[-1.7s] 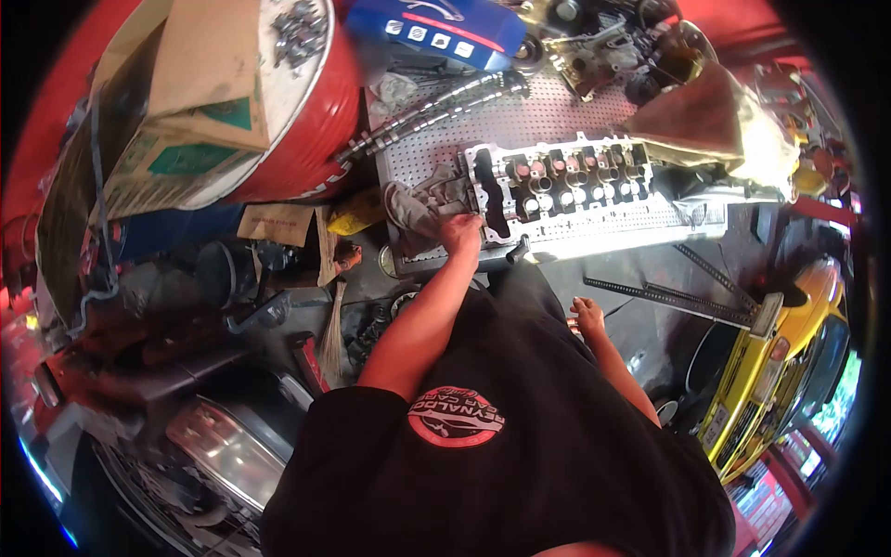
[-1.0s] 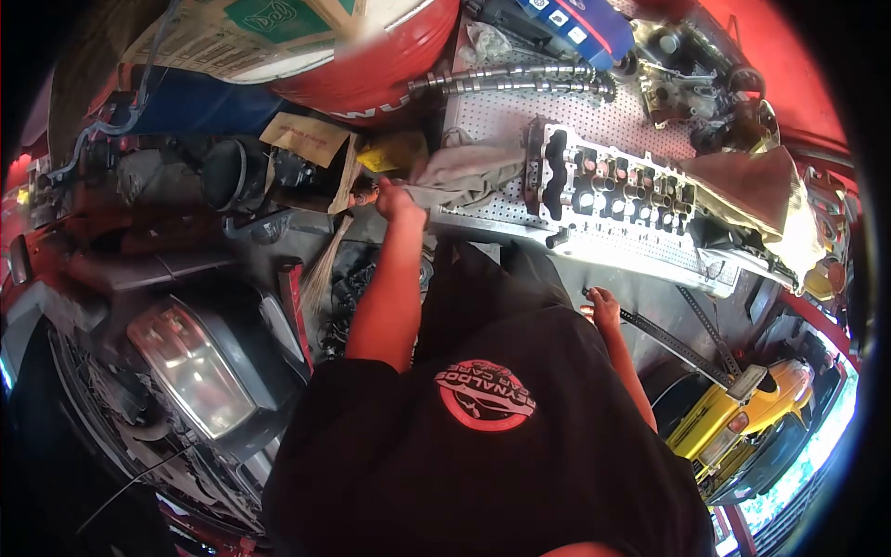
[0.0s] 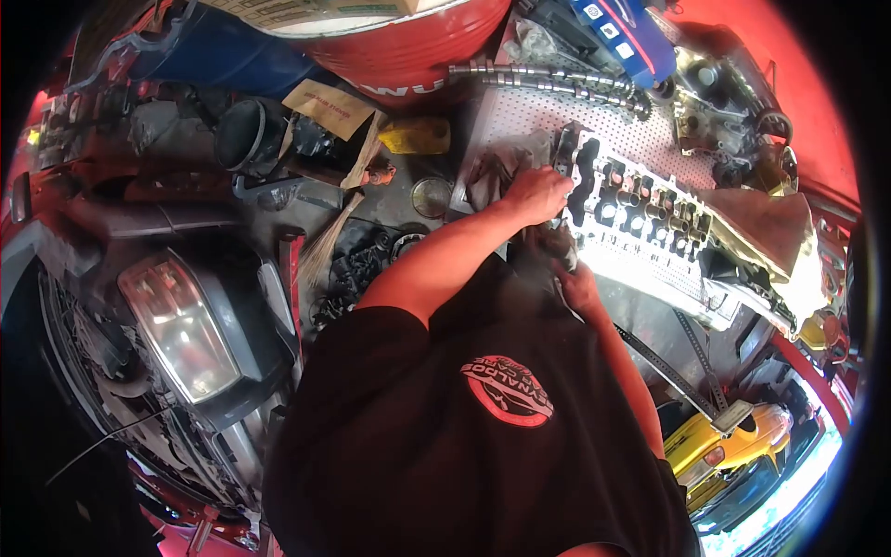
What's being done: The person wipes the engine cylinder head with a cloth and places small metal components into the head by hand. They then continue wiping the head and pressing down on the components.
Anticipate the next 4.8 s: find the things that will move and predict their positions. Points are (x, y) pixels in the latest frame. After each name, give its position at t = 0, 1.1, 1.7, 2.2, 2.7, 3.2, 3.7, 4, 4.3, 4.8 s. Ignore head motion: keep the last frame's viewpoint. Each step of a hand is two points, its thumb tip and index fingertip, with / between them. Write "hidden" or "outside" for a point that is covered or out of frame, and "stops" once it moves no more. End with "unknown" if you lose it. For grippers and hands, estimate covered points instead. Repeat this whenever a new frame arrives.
grey cloth rag: (504, 174) (506, 170) (546, 201) (564, 242) (532, 191) (504, 153) (545, 176) (553, 180) (558, 187) (526, 164)
left hand: (563, 199)/(564, 189) (542, 224)/(547, 200) (539, 217)/(540, 188) (561, 224)/(558, 195) (548, 200)/(550, 192) (509, 101)/(518, 110) (567, 147)/(565, 145) (575, 150)/(564, 144) (569, 158)/(563, 147) (518, 122)/(520, 114)
right hand: (554, 261)/(554, 259) (565, 248)/(559, 243) (590, 229)/(577, 220) (541, 322)/(535, 283) (558, 190)/(546, 188) (613, 257)/(601, 260) (623, 242)/(608, 241) (619, 240)/(607, 243) (622, 236)/(614, 249) (618, 238)/(606, 245)

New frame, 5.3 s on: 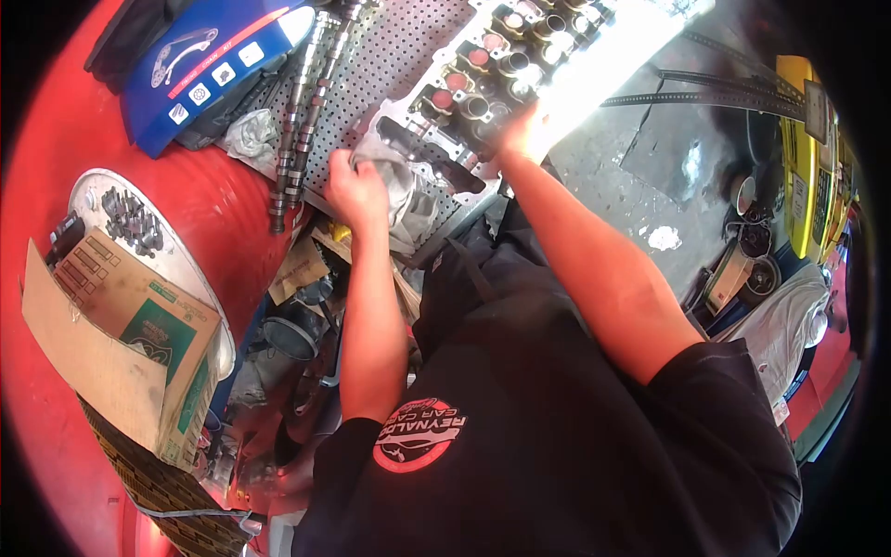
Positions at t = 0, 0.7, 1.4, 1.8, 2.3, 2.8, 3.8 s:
grey cloth rag: (401, 199) (408, 197) (408, 204) (387, 228) (404, 216) (412, 208) (382, 212)
left hand: (366, 160)/(361, 159) (386, 121)/(379, 113) (370, 131)/(359, 127) (347, 271)/(346, 262) (384, 123)/(372, 115) (386, 118)/(384, 115) (360, 223)/(354, 215)
right hand: (527, 104)/(530, 110) (533, 101)/(536, 108) (537, 102)/(534, 109) (536, 99)/(532, 106) (532, 99)/(530, 104) (537, 101)/(535, 106) (533, 109)/(560, 108)

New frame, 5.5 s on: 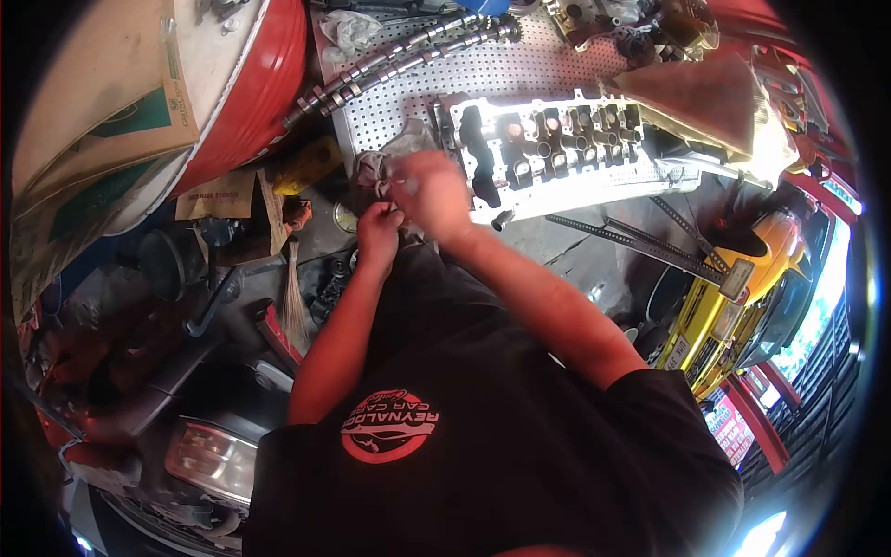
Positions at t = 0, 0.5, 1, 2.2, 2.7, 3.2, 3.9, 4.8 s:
grey cloth rag: (390, 160) (399, 174) (399, 172) (405, 168) (416, 188) stops
left hand: (391, 208)/(395, 204) (407, 212)/(404, 207) (408, 206)/(406, 201) (435, 212)/(440, 185) (424, 139)/(430, 120) (433, 136)/(427, 125) (403, 141)/(390, 128) (437, 137)/(433, 130)
right hand: (400, 179)/(399, 168) (475, 109)/(484, 111) (467, 111)/(479, 117) (446, 176)/(417, 189) (490, 242)/(475, 246) (504, 253)/(493, 259) (508, 260)/(502, 267) (500, 266)/(499, 267)

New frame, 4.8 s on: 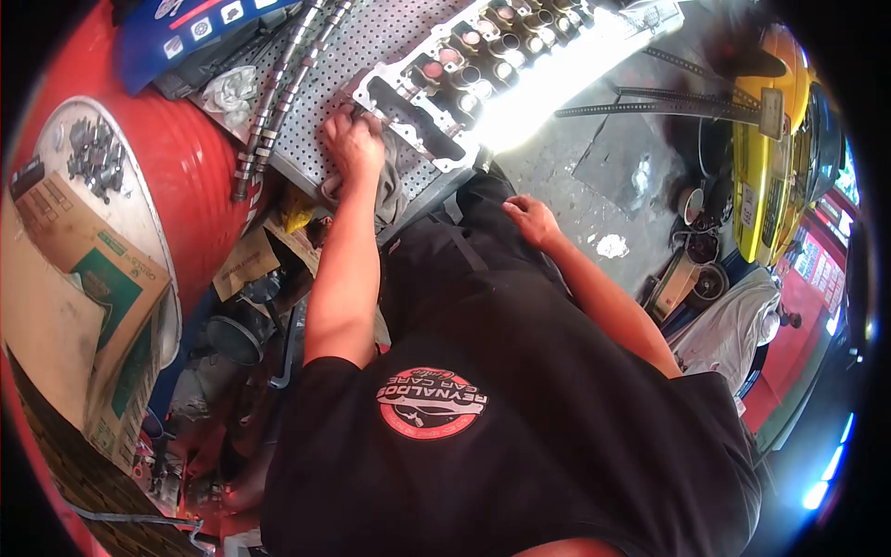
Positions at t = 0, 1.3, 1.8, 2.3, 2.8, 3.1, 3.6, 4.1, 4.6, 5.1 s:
grey cloth rag: (381, 181) (383, 197) (409, 215) (397, 212) (414, 211) (422, 215) (391, 184) (405, 174) (392, 158) (400, 185)
left hand: (367, 123)/(361, 118) (399, 155)/(391, 144) (412, 171)/(404, 166) (332, 178)/(334, 169) (455, 209)/(425, 189) (402, 223)/(390, 214) (334, 155)/(327, 146) (353, 93)/(372, 81) (345, 130)/(343, 114) (343, 83)/(342, 78)
right hand: (506, 206)/(509, 204) (523, 213)/(524, 212) (523, 216)/(524, 216) (485, 219)/(485, 204) (434, 185)/(419, 196) (486, 182)/(466, 192) (509, 76)/(476, 86) (504, 70)/(456, 87) (500, 69)/(463, 90) (498, 67)/(455, 91)

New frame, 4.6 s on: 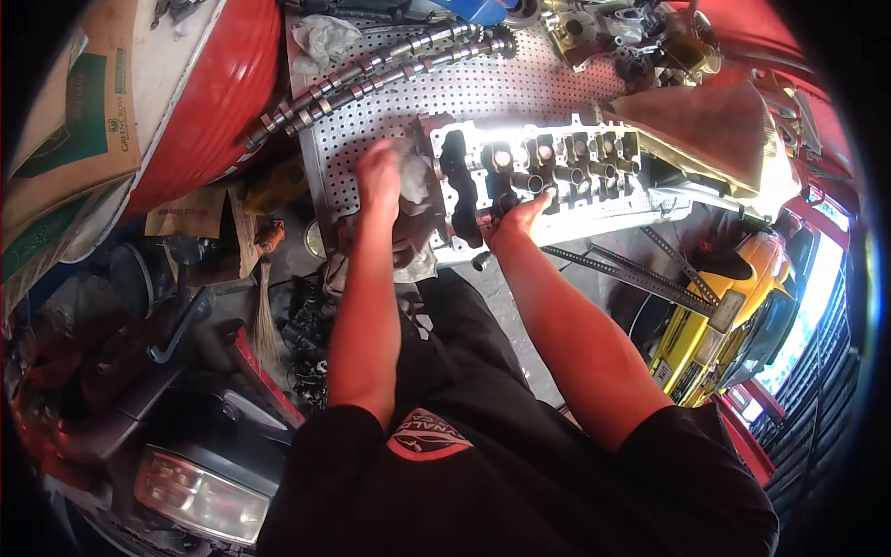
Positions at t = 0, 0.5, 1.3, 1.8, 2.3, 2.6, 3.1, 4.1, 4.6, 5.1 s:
grey cloth rag: (411, 209) (422, 239) (380, 248) (400, 247) (406, 209) (392, 185) stops
aluminium engine cylinder head: (537, 170) (543, 174) (531, 171) (530, 174) (526, 178) (520, 183) (522, 180) stops
left hand: (393, 155)/(402, 140) (441, 116)/(443, 111) (410, 188)/(411, 168) (405, 202)/(406, 185) (390, 156)/(380, 135) (432, 168)/(427, 163) (436, 162)/(429, 158) (428, 170)/(426, 172) (430, 162)/(427, 159) (310, 201)/(302, 198)
right hand: (552, 192)/(502, 188) (551, 189)/(501, 186) (546, 193)/(511, 192) (545, 191)/(518, 200) (544, 191)/(507, 174) (537, 191)/(497, 186) (545, 195)/(500, 179) (537, 192)/(507, 199) (546, 192)/(503, 187) (546, 188)/(510, 196)

